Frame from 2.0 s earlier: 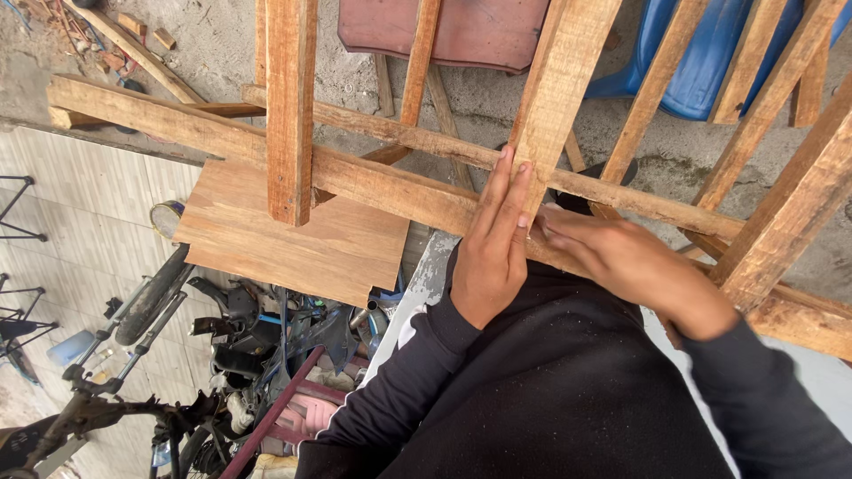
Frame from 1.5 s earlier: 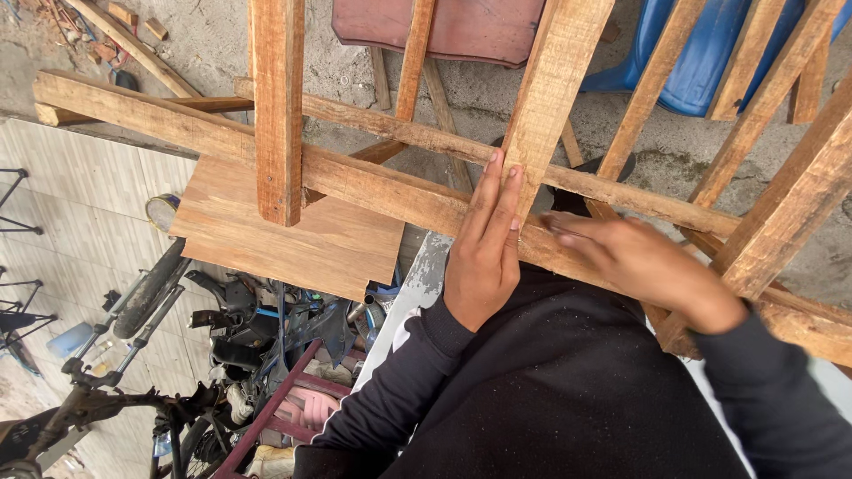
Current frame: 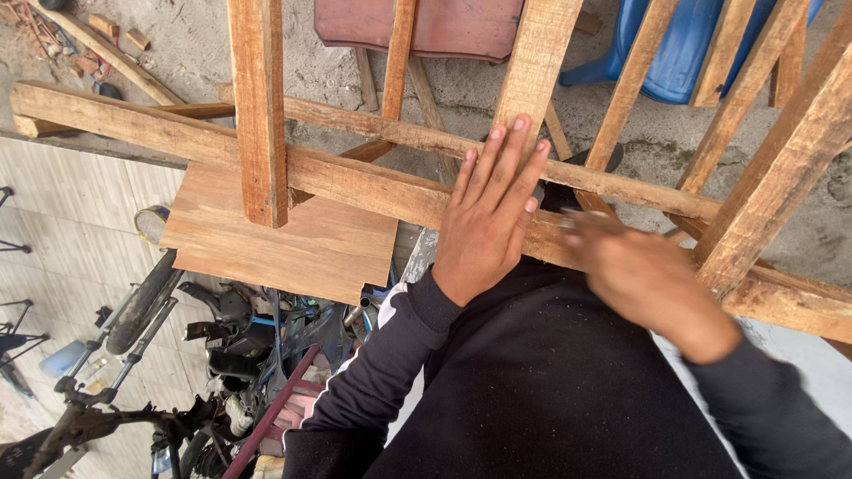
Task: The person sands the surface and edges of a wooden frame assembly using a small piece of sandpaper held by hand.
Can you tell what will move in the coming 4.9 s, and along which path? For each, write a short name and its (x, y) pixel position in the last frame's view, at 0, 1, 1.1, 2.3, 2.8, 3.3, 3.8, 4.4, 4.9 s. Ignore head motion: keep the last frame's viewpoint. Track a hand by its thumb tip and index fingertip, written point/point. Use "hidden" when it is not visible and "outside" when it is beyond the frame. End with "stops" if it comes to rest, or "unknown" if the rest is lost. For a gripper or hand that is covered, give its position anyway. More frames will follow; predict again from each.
small folded sandpaper piece: hidden hidden (531, 218) (554, 220) (606, 228) (566, 224) (522, 219) (581, 221) (521, 202)
left hand: (528, 194)/(542, 140) (522, 199)/(551, 150) (520, 197)/(550, 150) (513, 196)/(551, 150) (512, 219)/(527, 169) (504, 239)/(488, 189) (501, 228)/(473, 184) (496, 229)/(469, 183) (493, 230)/(453, 182)
right hand: (571, 240)/(570, 239) (559, 242)/(563, 242) (539, 235)/(542, 230) (567, 242)/(556, 222) (592, 251)/(592, 229) (558, 234)/(556, 222) (526, 240)/(517, 214) (586, 251)/(582, 225) (533, 224)/(527, 202)

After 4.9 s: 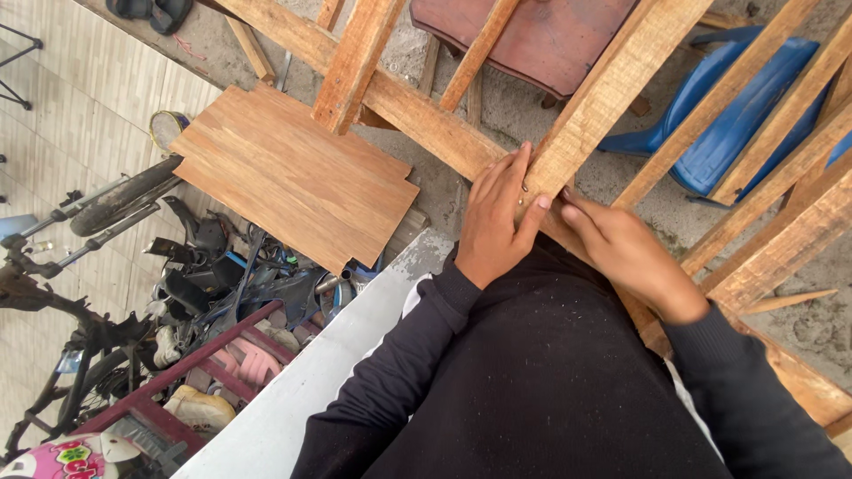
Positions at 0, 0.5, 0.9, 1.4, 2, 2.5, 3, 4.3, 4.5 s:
small folded sandpaper piece: (564, 196) (569, 194) (581, 204) (621, 233) (582, 215) (574, 201) (581, 204) (675, 281) (697, 287)
left hand: (544, 197)/(525, 143) (545, 198)/(535, 150) (549, 198)/(537, 150) (548, 195)/(538, 149) (562, 197)/(545, 138) (560, 191)/(548, 136) (543, 194)/(532, 132) (659, 258)/(667, 214) (651, 263)/(656, 216)
right hand: (571, 215)/(566, 201) (572, 221)/(562, 198) (590, 233)/(580, 212) (616, 257)/(610, 239) (585, 234)/(580, 225) (575, 220)/(568, 199) (585, 226)/(575, 197) (717, 303)/(663, 262) (724, 327)/(678, 285)

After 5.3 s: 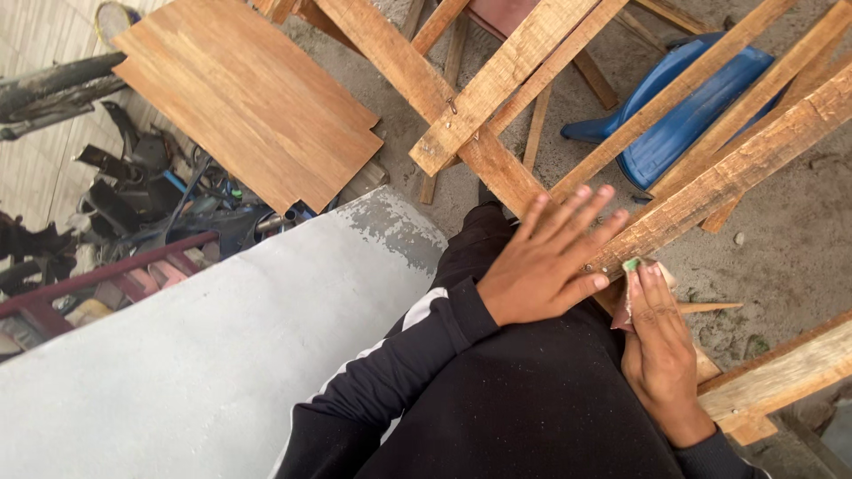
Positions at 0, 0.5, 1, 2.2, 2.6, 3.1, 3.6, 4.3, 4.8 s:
small folded sandpaper piece: (639, 290) (629, 301) (648, 285) (654, 308) (710, 367) (723, 387) (713, 362) (737, 382) (818, 361)
left hand: (605, 277)/(621, 211) (625, 299)/(649, 249) (665, 318)/(669, 254) (666, 310)/(676, 251) (706, 394)/(695, 336) (715, 403)/(692, 343) (727, 420)/(687, 360) (736, 405)/(688, 361) (732, 408)/(697, 369)
right hand: (634, 312)/(629, 275) (629, 321)/(633, 288) (641, 308)/(639, 300) (663, 333)/(649, 297) (748, 398)/(700, 358) (746, 412)/(712, 379) (749, 389)/(704, 365) (761, 399)/(726, 374) (811, 393)/(776, 360)

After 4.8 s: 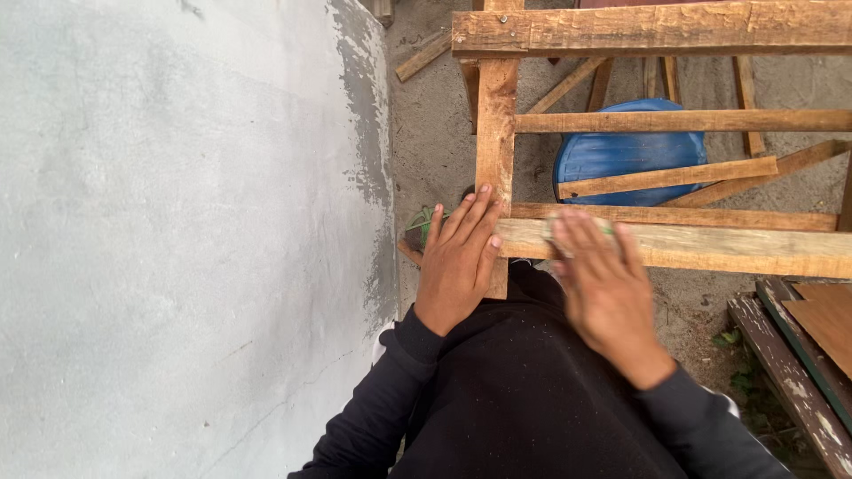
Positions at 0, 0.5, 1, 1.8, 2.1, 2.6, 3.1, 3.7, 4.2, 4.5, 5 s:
small folded sandpaper piece: (580, 236) (592, 228) (681, 230) (804, 242) outside (839, 244) (839, 254) outside outside outside outside
left hand: (495, 238)/(498, 201) (530, 253)/(535, 211) (538, 241)/(534, 211) (780, 268)/(758, 219) (790, 261)/(763, 214) (794, 254)/(774, 217) (791, 271)/(780, 221) outside outside outside outside
right hand: (554, 264)/(556, 219) (587, 253)/(590, 218) (666, 252)/(669, 219) (801, 275)/(796, 232) (839, 269)/outside (829, 276)/outside (826, 282)/(839, 238) outside outside outside outside

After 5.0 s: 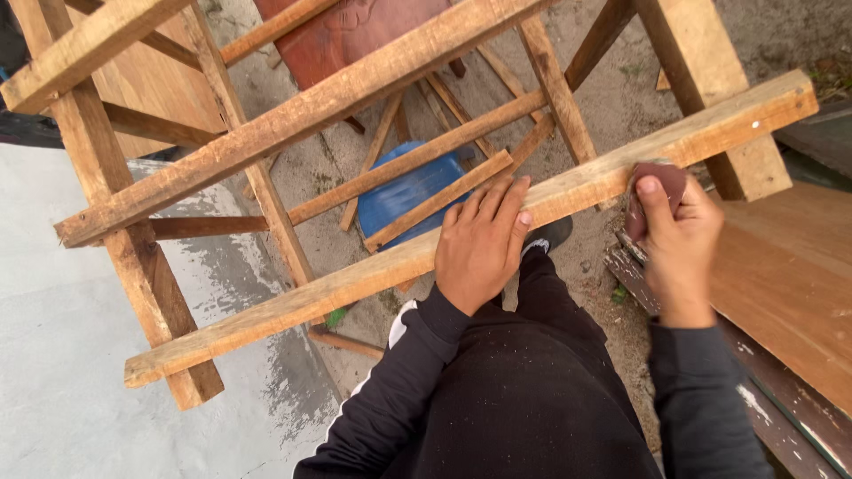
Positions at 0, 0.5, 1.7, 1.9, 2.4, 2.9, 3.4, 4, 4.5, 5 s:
small folded sandpaper piece: (656, 190) (663, 167) (667, 163) (677, 168) (654, 183) (616, 195) (589, 207) (564, 215) (512, 240) (491, 239)
left hand: (529, 211)/(525, 173) (528, 209)/(523, 174) (536, 200)/(536, 173) (544, 194)/(541, 168) (553, 195)/(552, 162) (556, 193)/(560, 155) (493, 239)/(522, 196) (486, 250)/(490, 192) (465, 235)/(476, 194) (454, 231)/(464, 197)
right hand: (646, 173)/(641, 167) (652, 157)/(685, 148) (639, 173)/(684, 164) (680, 158)/(679, 175) (685, 169)/(650, 181) (663, 175)/(631, 175) (631, 194)/(642, 179) (603, 191)/(580, 206) (538, 223)/(520, 237) (483, 241)/(472, 253)

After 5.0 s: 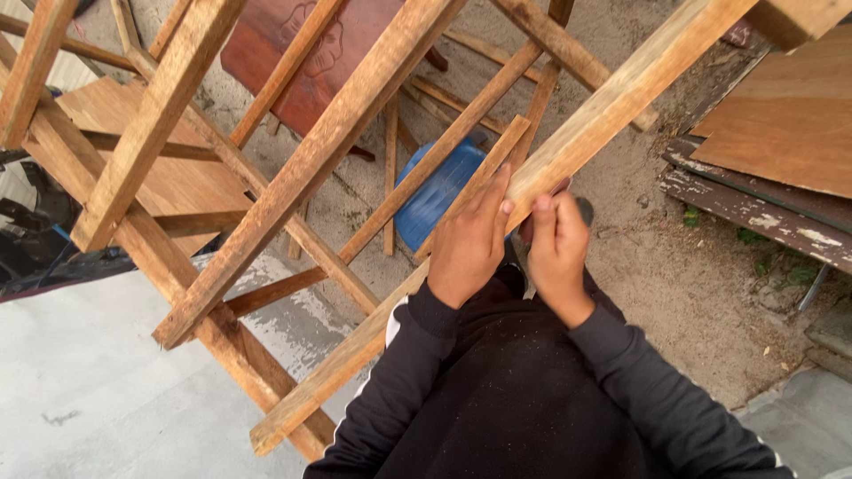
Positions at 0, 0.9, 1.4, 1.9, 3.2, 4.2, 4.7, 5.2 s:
small folded sandpaper piece: (549, 197) (556, 209) (533, 221) (479, 270) (425, 312) (424, 318) (447, 292) (408, 324)
left hand: (509, 202)/(506, 166) (483, 222)/(486, 186) (425, 289)/(428, 250) (414, 298)/(414, 259) (401, 302)/(410, 275) (369, 310)/(377, 292) (373, 307)/(375, 295) (321, 348)/(328, 338)
right hand: (542, 202)/(533, 220) (575, 181)/(562, 205) (561, 197)/(542, 216) (492, 255)/(482, 261) (425, 311)/(423, 319) (429, 304)/(424, 313) (454, 277)/(448, 291) (409, 319)/(406, 327)

